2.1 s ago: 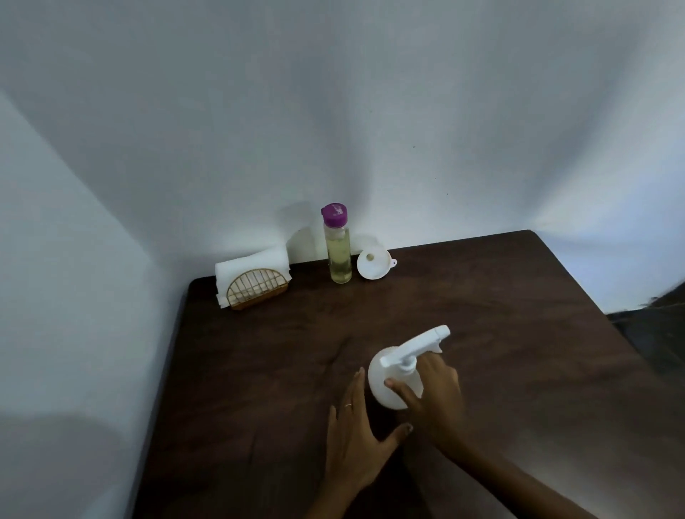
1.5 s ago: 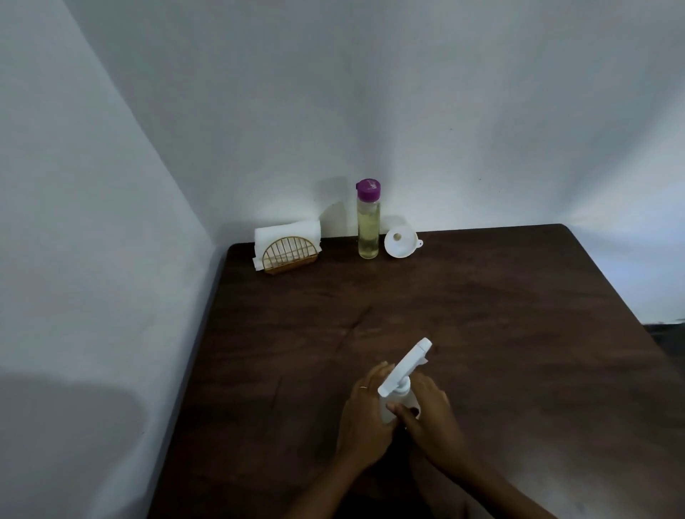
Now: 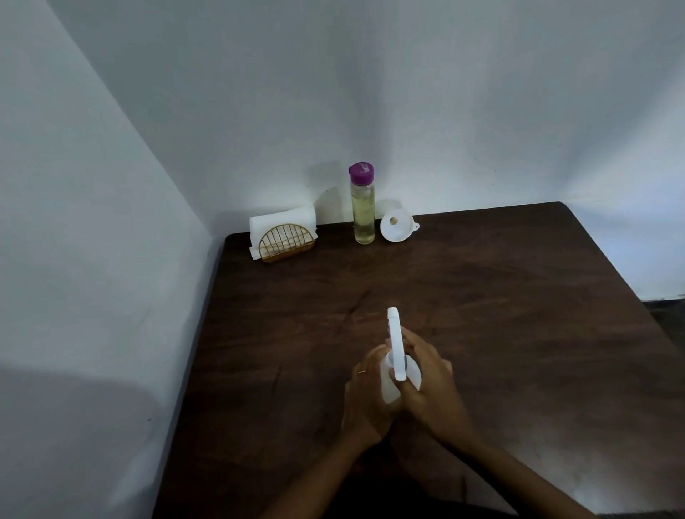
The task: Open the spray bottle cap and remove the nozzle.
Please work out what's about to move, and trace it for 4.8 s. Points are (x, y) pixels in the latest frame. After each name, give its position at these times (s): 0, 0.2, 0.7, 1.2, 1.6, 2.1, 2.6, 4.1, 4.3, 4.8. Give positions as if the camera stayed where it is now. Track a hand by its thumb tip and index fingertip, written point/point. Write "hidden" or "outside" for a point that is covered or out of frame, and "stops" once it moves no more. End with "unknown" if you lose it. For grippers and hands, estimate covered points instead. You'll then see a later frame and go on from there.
white spray nozzle with tube: (397, 346) (397, 345) (396, 342) (395, 343) (394, 333) (409, 267) (454, 227) (441, 348) (439, 347) (434, 331)
left hand: (409, 390)/(387, 351) (421, 373)/(394, 357) (410, 396)/(391, 365) (409, 394)/(382, 354) (422, 379)/(396, 352) (415, 389)/(388, 343) (414, 391)/(389, 346) (415, 392)/(391, 345) (415, 389)/(390, 344) (350, 355)/(349, 348)
right hand: (388, 365)/(395, 334) (370, 365)/(399, 335) (365, 376)/(396, 348) (373, 378)/(392, 343) (378, 359)/(390, 342) (377, 304)/(394, 276) (418, 266)/(436, 235) (450, 357)/(449, 354) (453, 359)/(452, 359) (471, 319)/(467, 325)

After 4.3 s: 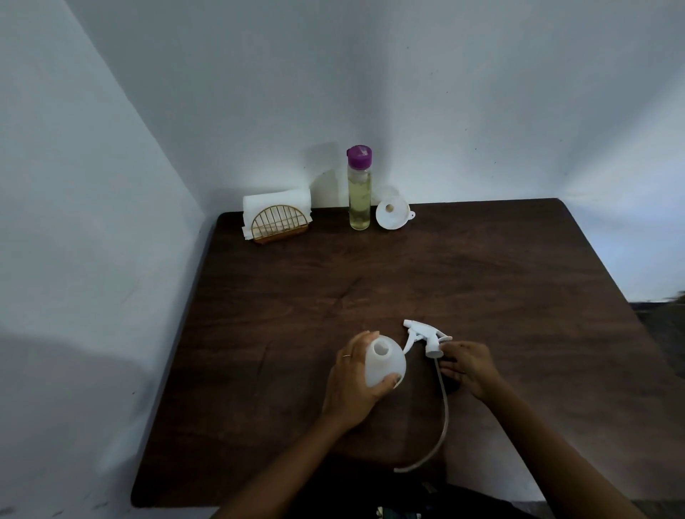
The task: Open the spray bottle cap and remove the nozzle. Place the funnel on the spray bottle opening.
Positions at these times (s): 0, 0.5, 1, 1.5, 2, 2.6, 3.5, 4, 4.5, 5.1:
white spray bottle body: (382, 363) (377, 353) (377, 353) (377, 353) (377, 353) (377, 353) (366, 343) stops
white spray nozzle with tube: (426, 335) (420, 316) stops
white funnel: (393, 213) (393, 213) (393, 213) (394, 211) (391, 229) (385, 278) (377, 301) (374, 311) stops
clear water bottle: (360, 197) (360, 197) (360, 197) (360, 197) (360, 197) (360, 197) (360, 197) (360, 197) (360, 197) (354, 177)
purple bottle cap: (360, 157) (360, 157) (360, 157) (360, 157) (360, 157) (360, 157) (360, 157) (360, 157) (360, 157) (353, 138)
left hand: (399, 375)/(377, 330) (337, 338)/(337, 332) (382, 254)/(371, 245) (392, 229)/(382, 213) (385, 253)/(373, 227) (377, 325)/(363, 299) (369, 321)/(356, 307) (371, 330)/(355, 303) (338, 336)/(328, 293) (364, 184)/(346, 169)
right hand: (439, 348)/(438, 348) (459, 309)/(455, 315) (419, 241)/(428, 228) (398, 221)/(403, 198) (412, 232)/(408, 205) (413, 276)/(413, 248) (397, 285)/(393, 263) (390, 286)/(389, 266) (421, 258)/(409, 254) (351, 182)/(366, 158)

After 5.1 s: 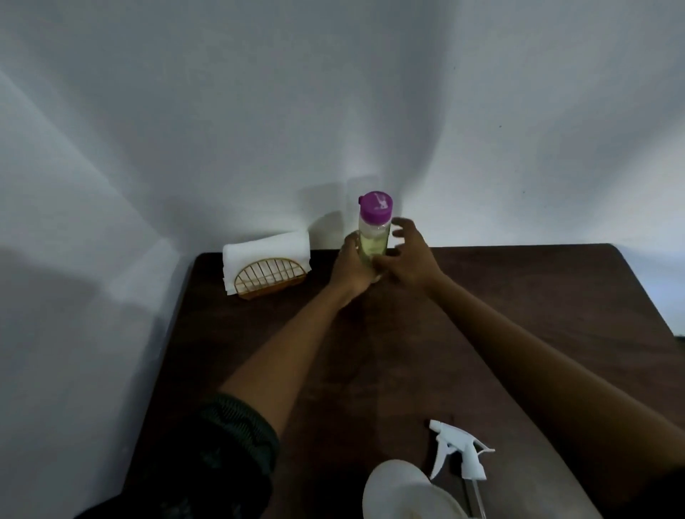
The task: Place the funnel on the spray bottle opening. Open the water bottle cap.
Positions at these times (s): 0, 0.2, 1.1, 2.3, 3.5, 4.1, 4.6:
clear water bottle: (372, 245) (374, 245) (405, 370) outside (435, 499) (427, 507) outside
purple bottle cap: (376, 207) (376, 205) (424, 284) hidden hidden hidden outside
left hand: (389, 262)/(363, 235) (378, 257)/(366, 229) (420, 324)/(385, 275) (516, 450)/(459, 358) (478, 422)/(431, 347) (476, 430)/(423, 352) (484, 463)/(423, 356)
right hand: (371, 261)/(391, 225) (364, 241)/(381, 219) (374, 332)/(403, 264) (393, 476)/(400, 256) (411, 467)/(371, 292) (433, 450)/(373, 383) (410, 435)/(401, 357)

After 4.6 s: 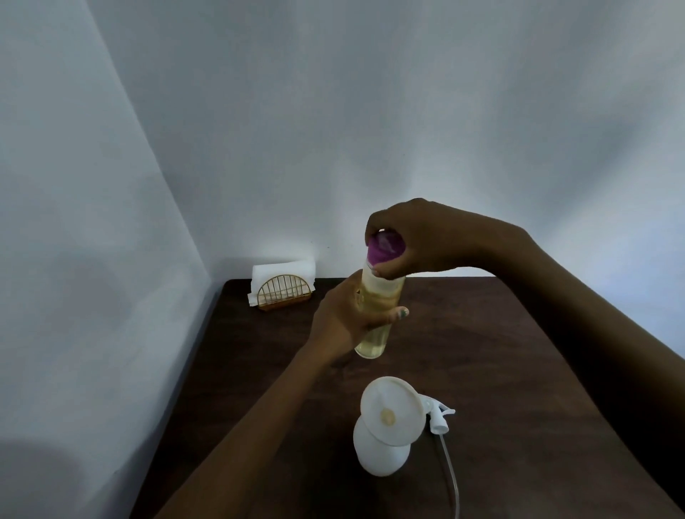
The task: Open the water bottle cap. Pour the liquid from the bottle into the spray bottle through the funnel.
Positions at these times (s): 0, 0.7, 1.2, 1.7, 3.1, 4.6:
clear water bottle: (379, 305) (379, 308) (380, 309) (377, 305) (391, 328) (481, 296)
purple bottle cap: (386, 247) (394, 255) (388, 250) (393, 221) (491, 436) (491, 436)
left hand: (411, 311)/(386, 284) (407, 311)/(384, 284) (409, 316)/(385, 286) (408, 317)/(382, 291) (424, 348)/(395, 318) (395, 321)/(402, 336)
right hand: (371, 271)/(368, 247) (412, 263)/(375, 271) (362, 270)/(377, 250) (384, 241)/(361, 212) (483, 429)/(513, 419) (466, 335)/(477, 308)

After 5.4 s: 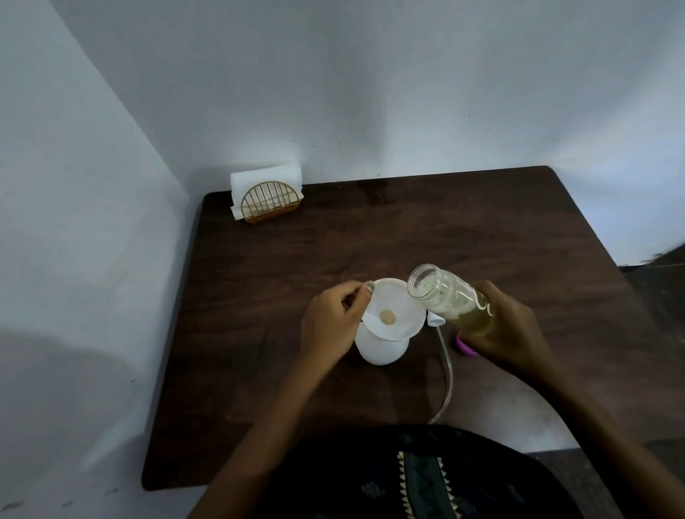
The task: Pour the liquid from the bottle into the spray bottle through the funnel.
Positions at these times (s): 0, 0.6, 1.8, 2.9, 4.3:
right hand: (457, 326)/(467, 302) (463, 330)/(468, 301) (472, 327)/(474, 298) stops

